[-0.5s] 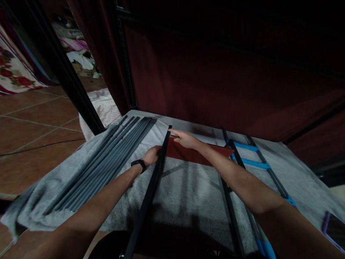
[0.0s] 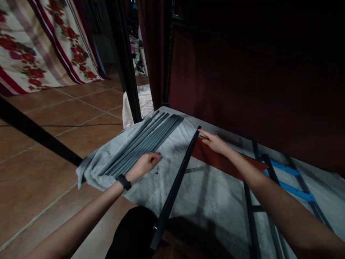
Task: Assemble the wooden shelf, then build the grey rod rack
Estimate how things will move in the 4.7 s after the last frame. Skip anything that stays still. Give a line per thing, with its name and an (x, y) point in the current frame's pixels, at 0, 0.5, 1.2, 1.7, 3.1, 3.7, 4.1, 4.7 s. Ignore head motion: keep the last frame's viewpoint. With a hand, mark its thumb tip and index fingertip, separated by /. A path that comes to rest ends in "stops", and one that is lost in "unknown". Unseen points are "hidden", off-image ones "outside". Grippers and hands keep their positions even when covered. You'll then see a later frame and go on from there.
left hand: (162, 160)/(163, 162) (157, 165)/(157, 168) (189, 133)/(188, 131) (192, 134)/(191, 133) (199, 136)/(195, 136) (196, 137)/(196, 136) (197, 135)/(194, 135) (198, 134)/(195, 135)
right hand: (204, 141)/(198, 130) (204, 141)/(199, 131) (203, 141)/(198, 136) stops

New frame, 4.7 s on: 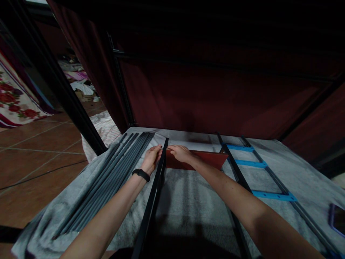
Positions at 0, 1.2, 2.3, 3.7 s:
right hand: (172, 152)/(166, 149) (175, 150)/(175, 149) (177, 150)/(177, 152) (177, 150)/(177, 152)

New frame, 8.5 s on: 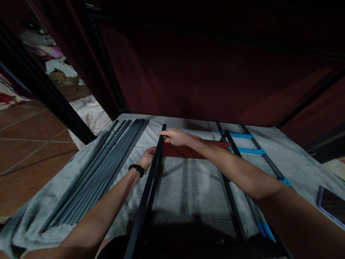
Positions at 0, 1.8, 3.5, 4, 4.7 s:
wooden shelf with black metal frame: (190, 150) (189, 151) (200, 148) (200, 148) (195, 146)
small metal screw: hidden hidden hidden (261, 159) (233, 140)
right hand: (166, 141)/(158, 137) (166, 141)/(158, 136) (298, 180)/(279, 170) (275, 163)/(257, 158) (239, 144)/(231, 143)

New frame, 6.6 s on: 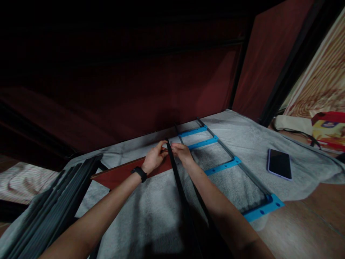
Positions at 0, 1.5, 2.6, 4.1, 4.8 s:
right hand: (172, 147)/(169, 147) (174, 144)/(172, 151) (174, 145)/(171, 149) (173, 147)/(173, 151) (172, 147)/(173, 153)

